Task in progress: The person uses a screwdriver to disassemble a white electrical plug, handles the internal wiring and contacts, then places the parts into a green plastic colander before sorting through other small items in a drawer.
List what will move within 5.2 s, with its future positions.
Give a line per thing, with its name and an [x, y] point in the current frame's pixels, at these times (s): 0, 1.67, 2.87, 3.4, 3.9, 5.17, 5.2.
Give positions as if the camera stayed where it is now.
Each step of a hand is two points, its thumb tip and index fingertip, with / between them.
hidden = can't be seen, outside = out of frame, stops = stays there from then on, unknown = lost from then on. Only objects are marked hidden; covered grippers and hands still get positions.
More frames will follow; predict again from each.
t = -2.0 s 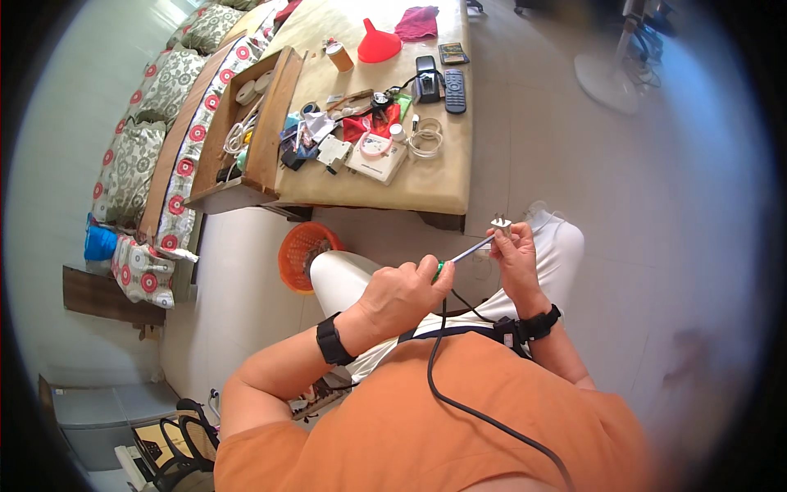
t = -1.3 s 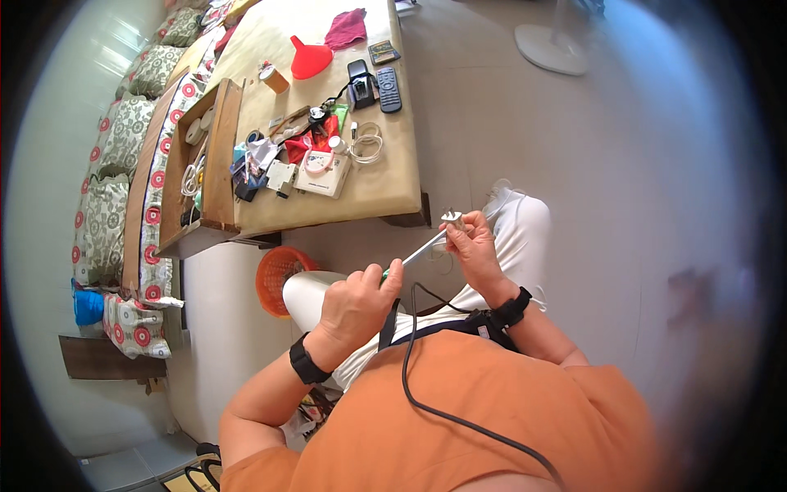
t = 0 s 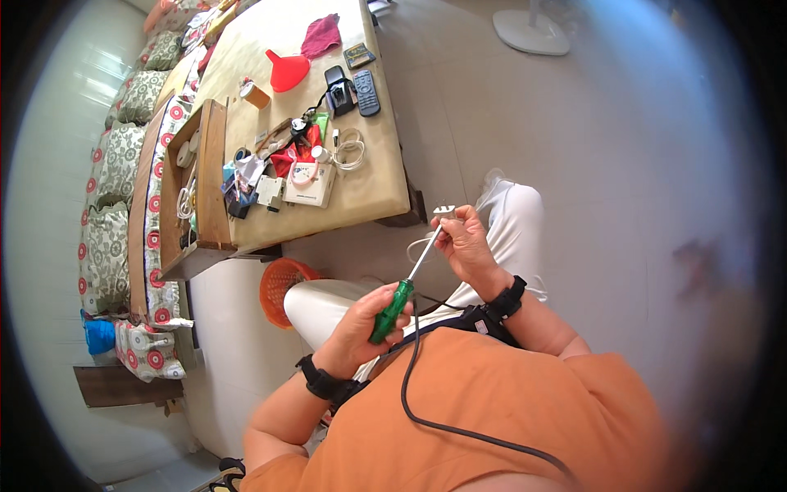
green-handled screwdriver: [405, 288] [361, 169] [361, 169] [361, 169] [361, 169] hidden hidden
white power strip with cord and plug: [445, 215] [456, 218] [390, 222] [390, 230] [415, 261] [610, 0] outside
left hand: [390, 289]/[401, 281] [353, 188]/[349, 179] [330, 203]/[349, 195] [316, 225]/[324, 220] [337, 266]/[331, 253] [478, 78]/[484, 73] [526, 27]/[535, 19]
right hand: [444, 219]/[452, 214] [473, 210]/[469, 215] [424, 249]/[415, 247] [430, 237]/[422, 243] [422, 221]/[417, 226] outside outside

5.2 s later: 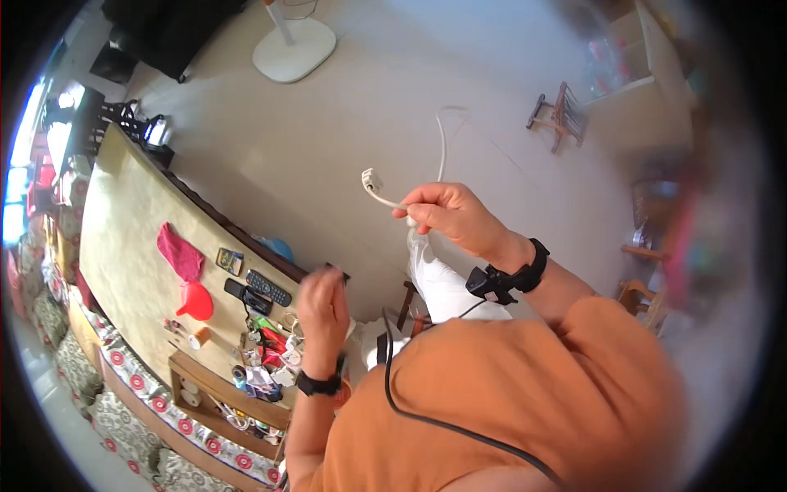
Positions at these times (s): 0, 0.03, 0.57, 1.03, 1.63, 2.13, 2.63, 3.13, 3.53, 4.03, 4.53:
white power strip with cord and plug: [412, 219] [416, 199] [527, 58] [568, 12] [636, 6] outside outside outside outside outside outside
left hand: [356, 302]/[355, 295] [363, 272]/[363, 259] outside unknown
right hand: [413, 207]/[398, 212] [425, 200]/[410, 206] [546, 58]/[531, 49] [585, 76]/[582, 70] [579, 31]/[587, 32] [546, 46]/[542, 49] [574, 4]/[567, 9] outside outside outside outside

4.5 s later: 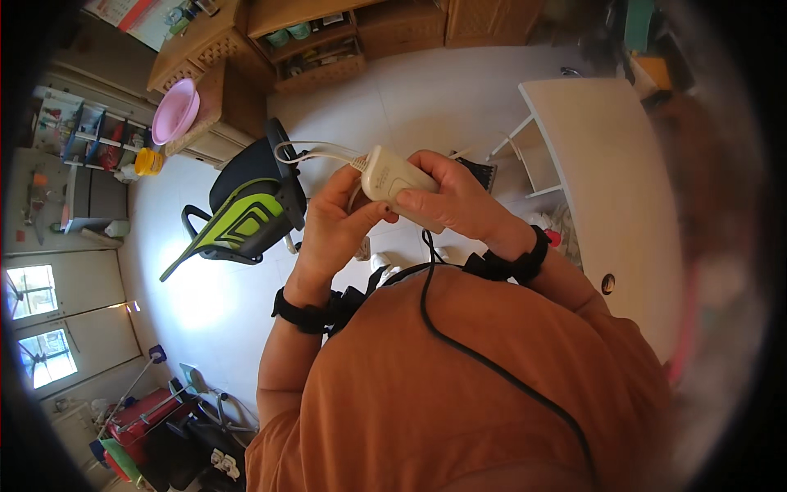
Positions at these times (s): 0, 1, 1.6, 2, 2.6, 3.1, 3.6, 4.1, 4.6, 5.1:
white power strip with cord and plug: [401, 187] [380, 187] [373, 187] [379, 187] [392, 184] [447, 141] [342, 79] [236, 107] [292, 303] [373, 460]
left hand: [387, 208]/[380, 163] [366, 201]/[362, 166] [349, 179]/[352, 160] [359, 181]/[357, 166] [365, 167]/[369, 161] [278, 170]/[288, 160] [275, 101]/[282, 97] [234, 97]/[215, 100] [301, 290]/[280, 298] [364, 452]/[361, 460]
right hand: [400, 199]/[397, 186] [373, 191]/[372, 183] [374, 193]/[366, 183] [378, 185]/[371, 181] [388, 184]/[380, 177] [447, 145]/[442, 142] [347, 79]/[346, 74] [263, 76]/[249, 84] [273, 324]/[273, 345] [364, 476]/[354, 481]

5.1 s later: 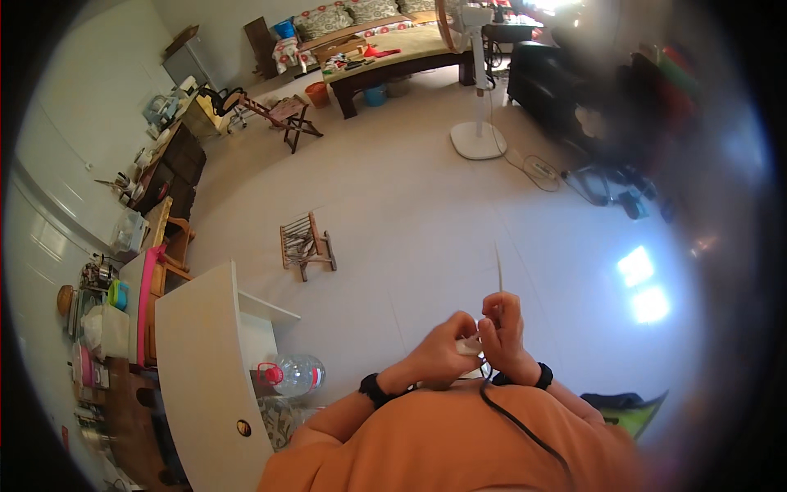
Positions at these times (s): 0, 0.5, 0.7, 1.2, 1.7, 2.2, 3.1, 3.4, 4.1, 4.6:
white power strip with cord and plug: [470, 348] [396, 178] [369, 151] [350, 92] [330, 61] [287, 70] [303, 49] [298, 46] [305, 44] [315, 40]
left hand: [481, 361]/[483, 332] [409, 181]/[397, 162] [380, 146]/[369, 135] [355, 91]/[343, 82] [341, 67]/[325, 65] [298, 67]/[295, 66] [310, 37]/[311, 42] [304, 44]/[305, 45] [308, 42]/[310, 43] [318, 37]/[320, 39]
right hand: [479, 321]/[489, 298] [406, 193]/[388, 181] [370, 171]/[363, 157] [343, 106]/[344, 100] [325, 58]/[325, 59] [306, 60]/[309, 65] [313, 49]/[303, 58] [312, 42]/[307, 48] [312, 40]/[307, 45] [323, 38]/[317, 41]

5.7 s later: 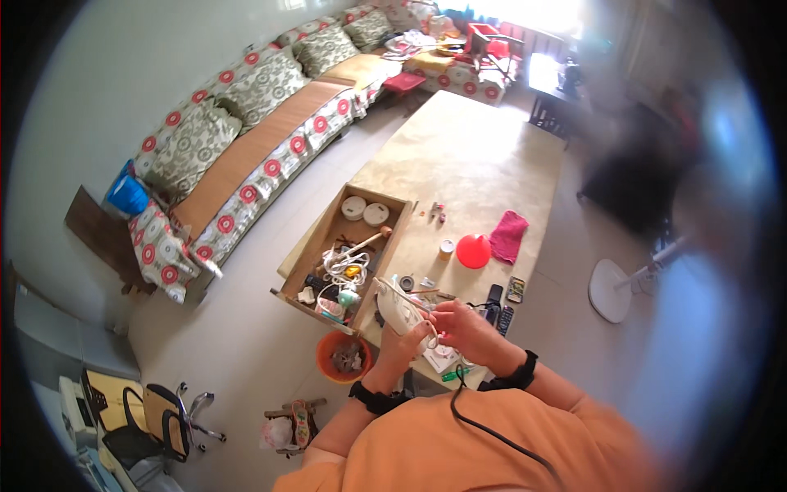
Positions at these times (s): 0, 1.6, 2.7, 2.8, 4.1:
white power strip with cord and plug: [403, 315] [630, 416] hidden hidden hidden
left hand: [428, 324]/[419, 305] [616, 438]/[616, 433] unknown
right hand: [452, 302]/[433, 312] outside outside outside unknown

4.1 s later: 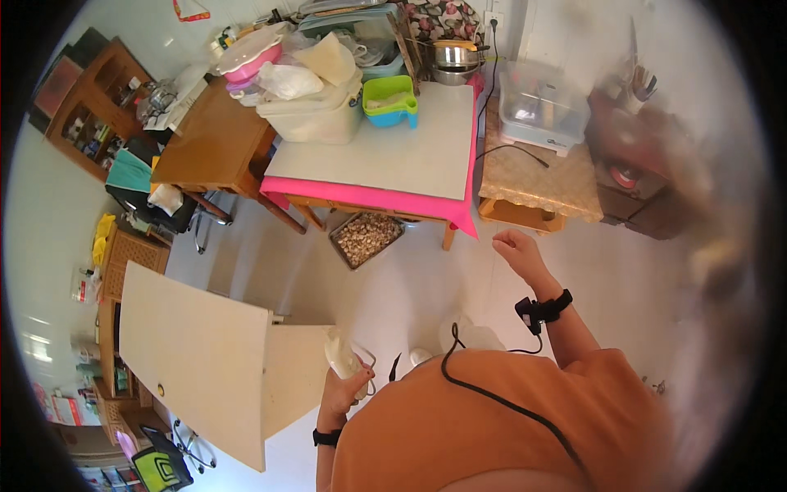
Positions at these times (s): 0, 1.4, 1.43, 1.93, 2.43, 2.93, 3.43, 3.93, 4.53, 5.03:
white power strip with cord and plug: [343, 357] [292, 239] [290, 236] [340, 161] [370, 153] [374, 147] [384, 149] [367, 133] [316, 159] [314, 172]
light green colander with flat handle: [387, 93] [388, 94] [390, 96] [401, 128] [400, 131] [402, 131] [407, 134] [398, 96] [438, 83] [384, 87]
green colander with tube handle: [392, 107] [397, 114] [399, 116] [420, 152] [418, 150] [374, 116] [378, 116] [367, 100] [382, 108] [382, 108]
blue plastic basket: [390, 118] [392, 128] [394, 130] [387, 128] [379, 126] [371, 123] [374, 127] hidden hidden hidden
crumpled white cloth: [389, 100] [387, 95] [389, 96] [399, 122] [401, 131] [398, 135] [403, 141] [395, 106] [438, 94] [413, 109]
left hand: [369, 373]/[363, 365] [316, 242]/[308, 242] [315, 238]/[308, 238] [356, 170]/[353, 172] [386, 159]/[382, 160] [390, 153]/[380, 146] [400, 156]/[386, 143] [386, 138]/[370, 121] [331, 159]/[329, 156] [327, 172]/[326, 172]
right hand: [495, 243]/[495, 240] [412, 125]/[419, 114] [414, 128]/[421, 118] [434, 163]/[442, 155] [429, 149]/[437, 148] [434, 148]/[440, 147] [436, 154]/[441, 153] [434, 113]/[438, 108] [464, 97]/[470, 94] [417, 127]/[398, 109]

